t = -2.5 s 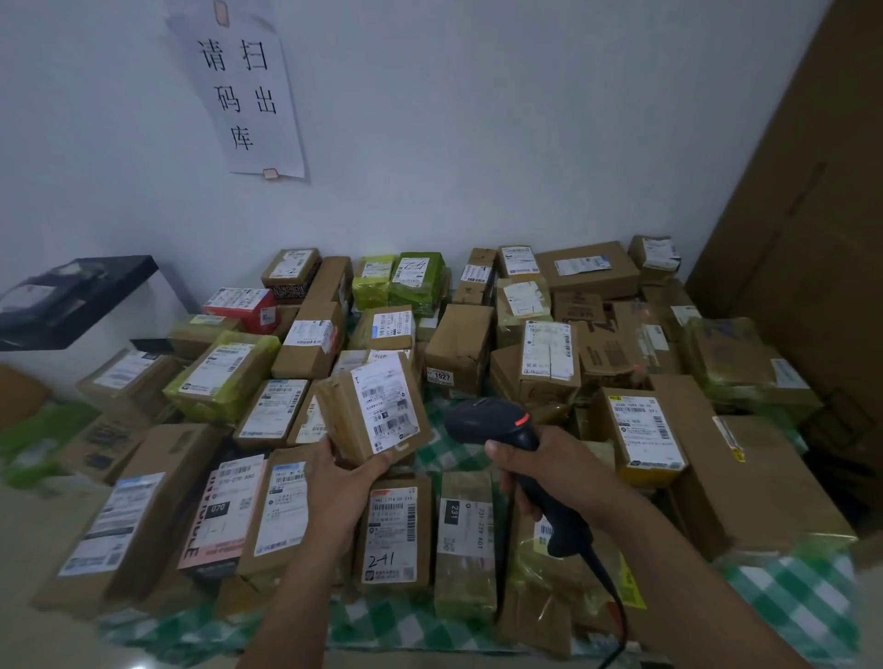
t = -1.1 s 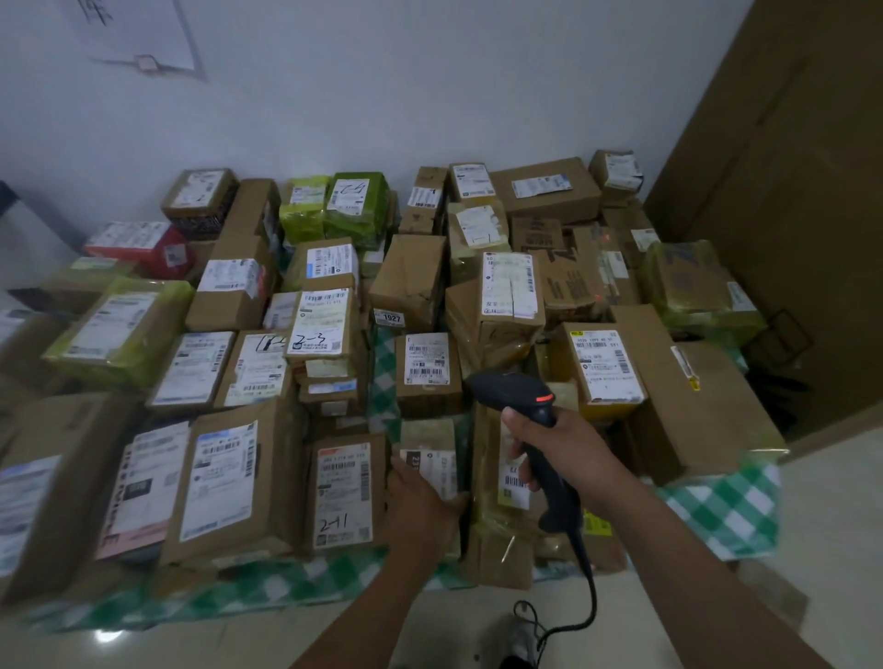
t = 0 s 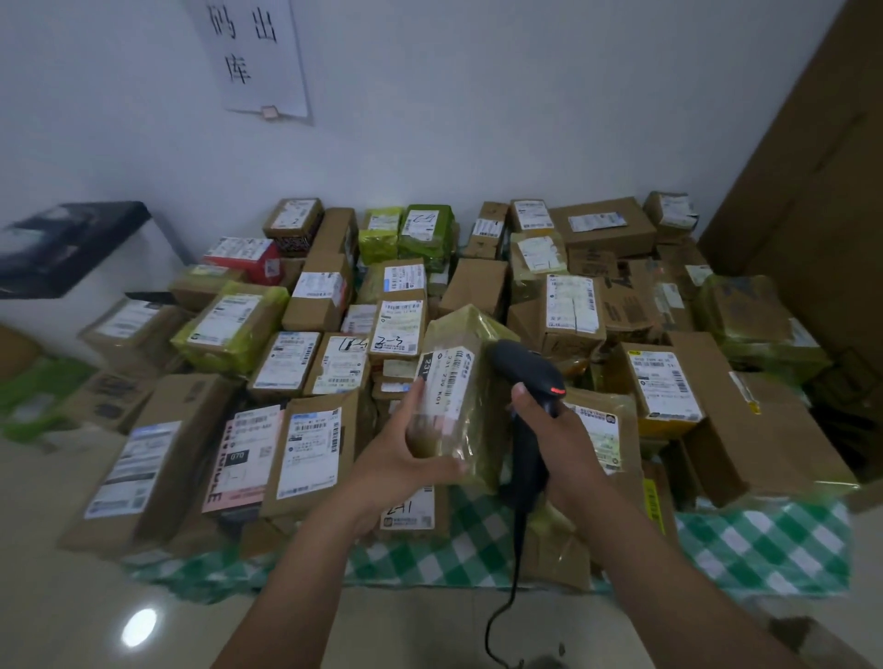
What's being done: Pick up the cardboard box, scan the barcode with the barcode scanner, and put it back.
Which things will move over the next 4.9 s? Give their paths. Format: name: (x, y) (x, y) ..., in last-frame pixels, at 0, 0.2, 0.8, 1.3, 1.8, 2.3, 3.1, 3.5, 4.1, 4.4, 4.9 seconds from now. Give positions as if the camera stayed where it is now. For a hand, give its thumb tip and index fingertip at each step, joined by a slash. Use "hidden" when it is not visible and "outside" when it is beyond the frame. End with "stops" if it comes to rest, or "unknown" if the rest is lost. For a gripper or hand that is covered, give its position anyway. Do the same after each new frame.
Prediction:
black barcode scanner: (530, 400) (514, 404) (507, 430) (520, 438) (532, 446) (590, 433) (639, 452) (646, 443) (574, 406) (633, 351) (679, 318)
narrow tape-wrapped package: (459, 397) (431, 391) (372, 372) (381, 383) (399, 388) (459, 417) (503, 461) (502, 456) hidden hidden hidden
wide tape-wrapped brown package: (596, 448) (596, 448) (596, 448) (596, 448) (596, 448) (596, 448) (596, 448) (601, 446) (508, 457) (510, 439) (510, 439)
left hand: (476, 462)/(418, 373) (433, 457)/(383, 385) (347, 439)/(310, 370) (353, 435)/(322, 370) (368, 448)/(330, 375) (461, 464)/(404, 422) (520, 486)/(492, 470) (593, 469)/(570, 449) (485, 476)/(471, 454) (530, 382)/(497, 349) (609, 330)/(528, 313)
right hand: (511, 383)/(505, 398) (491, 396)/(489, 409) (480, 433)/(501, 459) (495, 446)/(513, 466) (506, 458)/(525, 471) (561, 426)/(574, 455) (610, 450)/(622, 470) (616, 426)/(620, 453) (548, 400)/(558, 423) (608, 339)/(612, 368) (658, 311)/(654, 341)

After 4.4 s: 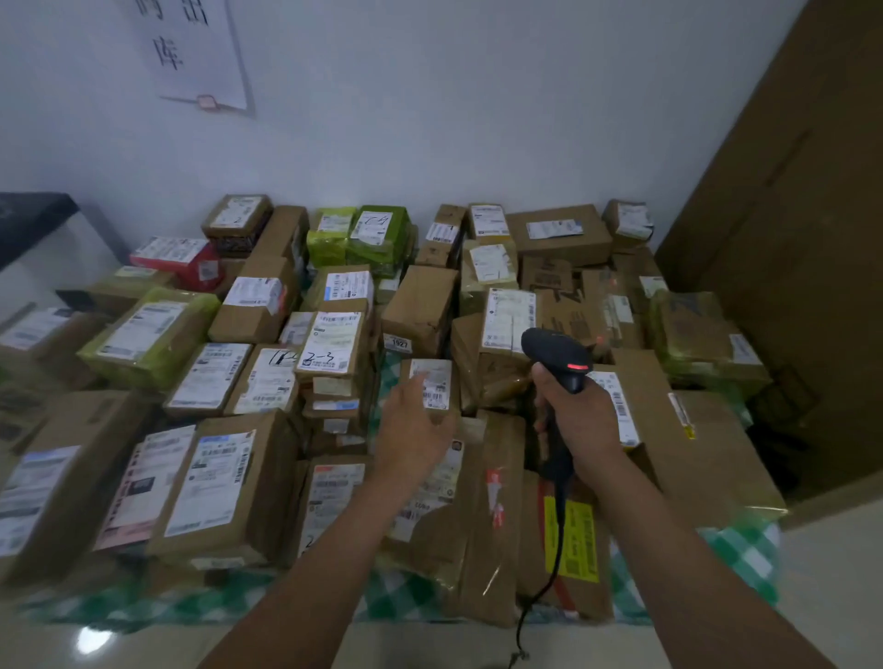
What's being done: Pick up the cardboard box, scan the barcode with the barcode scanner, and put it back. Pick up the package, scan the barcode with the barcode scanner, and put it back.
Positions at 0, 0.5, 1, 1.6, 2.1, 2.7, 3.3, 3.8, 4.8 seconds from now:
black barcode scanner: (560, 379) (611, 343) (524, 349) (475, 391) (397, 512) (442, 534) (369, 566) (321, 553) (319, 585)
small cardboard box with large creased label: (508, 327) (505, 322) (417, 347) (433, 363) stops
cardboard box marked 2-11: (331, 508) (331, 508) (331, 508) (331, 508) (333, 504) (347, 517) (294, 512) (212, 487) (204, 481)
left hand: (457, 408)/(427, 370) (546, 351)/(466, 330) (435, 389)/(382, 366) (423, 388)/(421, 384) (358, 530)/(318, 492) (387, 560)/(293, 524) (280, 571)/(233, 516) (143, 527)/(95, 481) (137, 523)/(74, 480)
right hand: (535, 366)/(539, 396) (590, 335)/(587, 366) (498, 343)/(507, 378) (450, 386)/(461, 416) (367, 515)/(380, 533) (410, 537)/(433, 560) (334, 577)/(336, 566) (288, 569)/(306, 576) (297, 600)/(311, 598)

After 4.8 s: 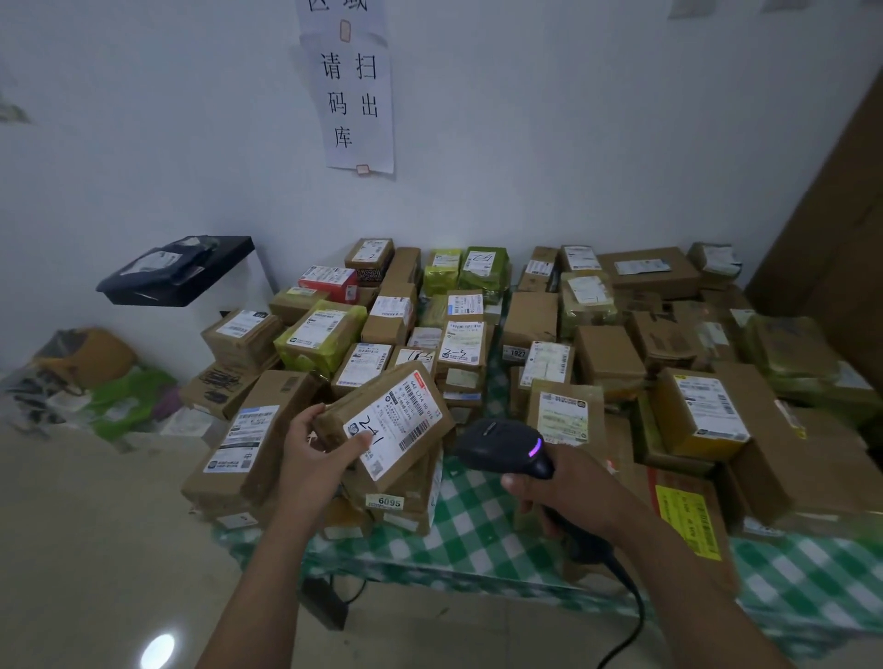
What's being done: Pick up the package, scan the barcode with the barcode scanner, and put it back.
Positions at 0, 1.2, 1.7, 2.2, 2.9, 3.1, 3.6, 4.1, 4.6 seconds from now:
black barcode scanner: (517, 466) (578, 460) (544, 349) (531, 329) (528, 307) (535, 308) (522, 323) (509, 320) (502, 343)
cardboard box marked 2-11: (389, 425) (487, 479) (478, 478) stops
cardboard box marked 2-3: (462, 346) (462, 346) (462, 346) (462, 341) (462, 325) (464, 331) (418, 330) (413, 335) (412, 340)
left hand: (368, 432)/(325, 401) (487, 507)/(470, 497) (476, 375)/(448, 358) (488, 359)/(437, 344) (470, 342)/(465, 341) (470, 352)/(466, 338) (432, 342)/(398, 346) (428, 351)/(387, 343) (421, 353)/(392, 348)
right hand: (502, 476)/(512, 474) (556, 463)/(572, 482) (521, 340)/(525, 364) (514, 321)/(515, 339) (517, 300)/(506, 314) (523, 302)/(512, 315) (503, 320)/(508, 342) (491, 312)/(496, 341) (482, 335)/(483, 355)

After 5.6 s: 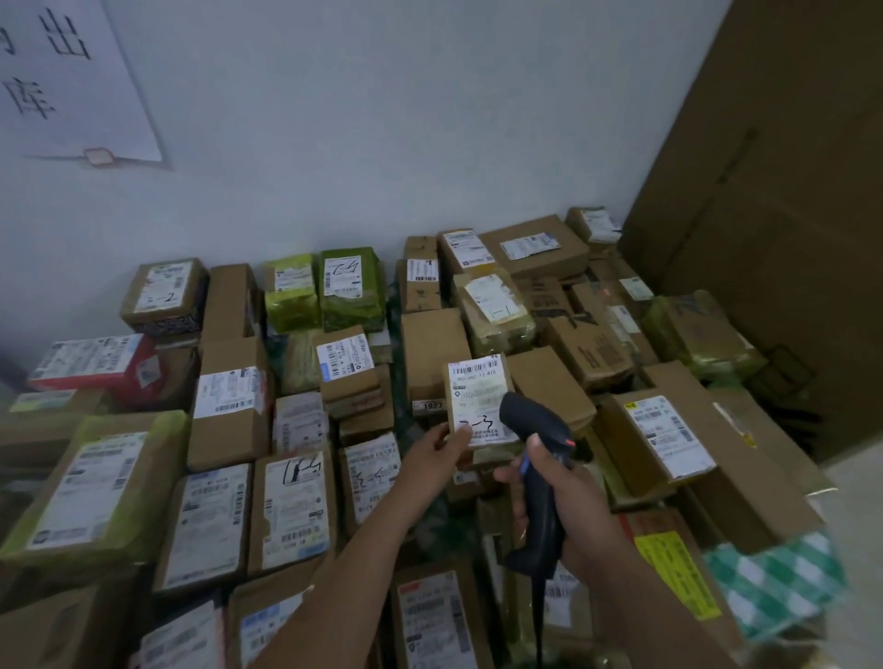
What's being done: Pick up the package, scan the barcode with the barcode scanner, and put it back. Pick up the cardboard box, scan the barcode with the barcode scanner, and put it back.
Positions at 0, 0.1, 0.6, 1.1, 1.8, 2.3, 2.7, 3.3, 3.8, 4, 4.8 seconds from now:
black barcode scanner: (538, 452) (536, 449) (499, 444) (497, 442) (443, 451) (418, 457) (401, 496) (392, 510) (407, 493) (430, 477) (484, 456)
cardboard box marked 2-3: (481, 404) (490, 399) (505, 396) stops
taped cardboard box with blue-edged label: (373, 479) (373, 479) (373, 464) (381, 481) (334, 458) (288, 444) (268, 494) (251, 501) (247, 481) (252, 478) (255, 505)
flat cardboard box with small label: hidden hidden hidden hidden (382, 557) (382, 557) (382, 557) (382, 557) (382, 557) (382, 557) (378, 494)
left hand: (470, 420)/(459, 421) (475, 416)/(463, 409) (415, 468)/(379, 442) (425, 493)/(337, 488) (347, 485)/(332, 471) (315, 499)/(272, 482) (235, 509)/(189, 485) (205, 521)/(166, 490) (236, 506)/(179, 493) (272, 515)/(202, 499) (419, 512)/(367, 511)
right hand: (526, 439)/(507, 468) (525, 434)/(508, 462) (480, 431)/(474, 461) (475, 436)/(471, 453) (423, 447)/(413, 470) (386, 462)/(388, 486) (374, 521)/(382, 517) (366, 534)/(385, 538) (378, 506)/(396, 527) (401, 474)/(413, 504) (462, 447)/(462, 478)

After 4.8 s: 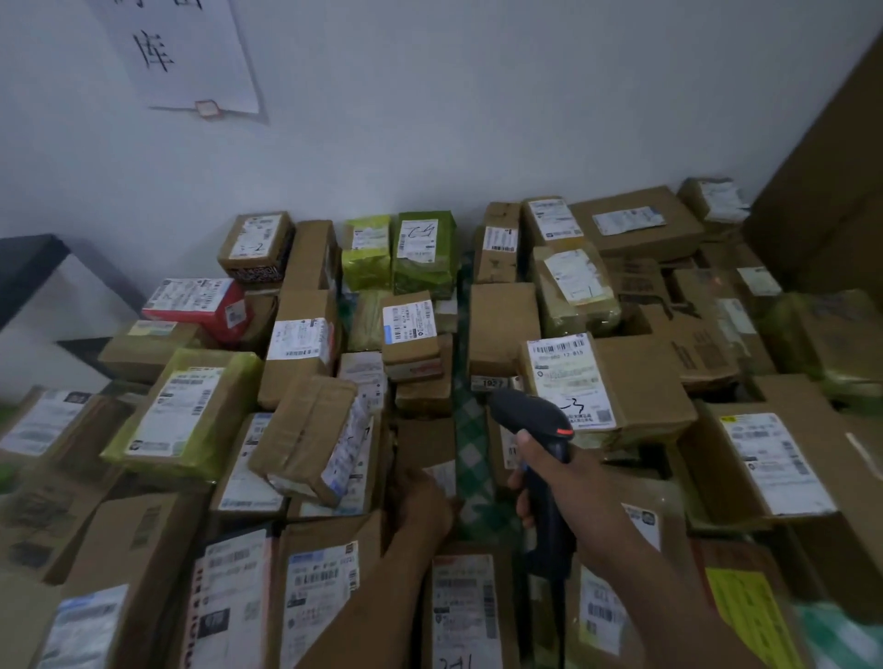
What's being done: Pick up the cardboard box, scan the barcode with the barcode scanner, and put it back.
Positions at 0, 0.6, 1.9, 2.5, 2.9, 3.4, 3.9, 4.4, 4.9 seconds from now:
black barcode scanner: (539, 448) (551, 448) (460, 502) (526, 473) (561, 463) (562, 468) (516, 445) (578, 435) (579, 437)
taped cardboard box with blue-edged label: (312, 439) (312, 439) (312, 439) (312, 439) (312, 439) (312, 439) (328, 425) (459, 426) (456, 442)
flat cardboard box with small label: (426, 462) (448, 448) (352, 442) (402, 417) (450, 481) (449, 483) (444, 517) stops
left hand: (465, 488)/(415, 476) (481, 475)/(401, 441) (340, 395)/(348, 363) (379, 392)/(388, 350) (424, 458)/(431, 449) (437, 450)/(442, 433) (342, 447)/(278, 403) (459, 454)/(432, 397) (443, 455)/(445, 405)
right hand: (515, 435)/(512, 467) (531, 435)/(522, 464) (431, 528)/(453, 533) (492, 473)/(508, 509) (531, 455)/(539, 490) (531, 464)/(540, 505) (482, 440)/(494, 484) (552, 422)/(548, 460) (551, 427)/(548, 465)

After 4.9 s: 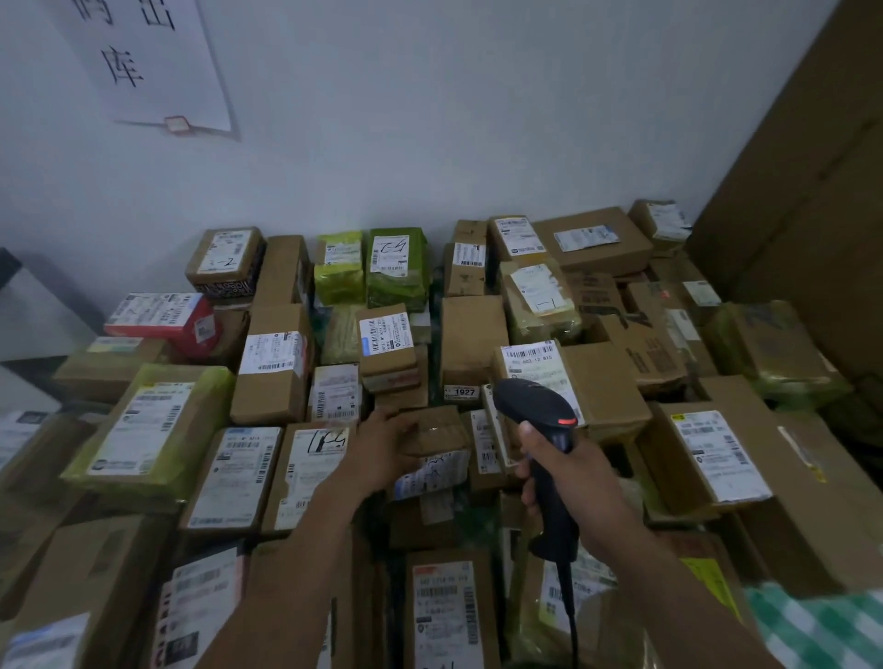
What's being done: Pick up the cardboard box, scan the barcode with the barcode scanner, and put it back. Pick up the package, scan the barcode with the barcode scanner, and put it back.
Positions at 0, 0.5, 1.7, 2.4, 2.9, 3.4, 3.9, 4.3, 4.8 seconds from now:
black barcode scanner: (545, 435) (537, 439) (605, 440) (491, 482) (521, 478) (465, 412) (472, 330) (471, 330) (442, 334)
cardboard box marked 2-3: (539, 379) (539, 379) (525, 390) (433, 495) (434, 479) (422, 503) stops
taped cardboard box with blue-edged label: (430, 450) (431, 450) (417, 436) stops
left hand: (419, 462)/(419, 414) (422, 478)/(414, 416) (515, 401)/(486, 349) (417, 544)/(400, 443) (422, 526)/(396, 435) (403, 464)/(395, 435) (425, 360)/(355, 335) (418, 359)/(370, 338) (372, 358)/(351, 326)
right hand: (520, 426)/(518, 463) (514, 432)/(515, 460) (594, 418)/(567, 434) (462, 473)/(466, 477) (498, 462)/(494, 482) (443, 404)/(449, 438) (450, 323)/(459, 348) (452, 327)/(450, 339) (426, 329)/(421, 338)

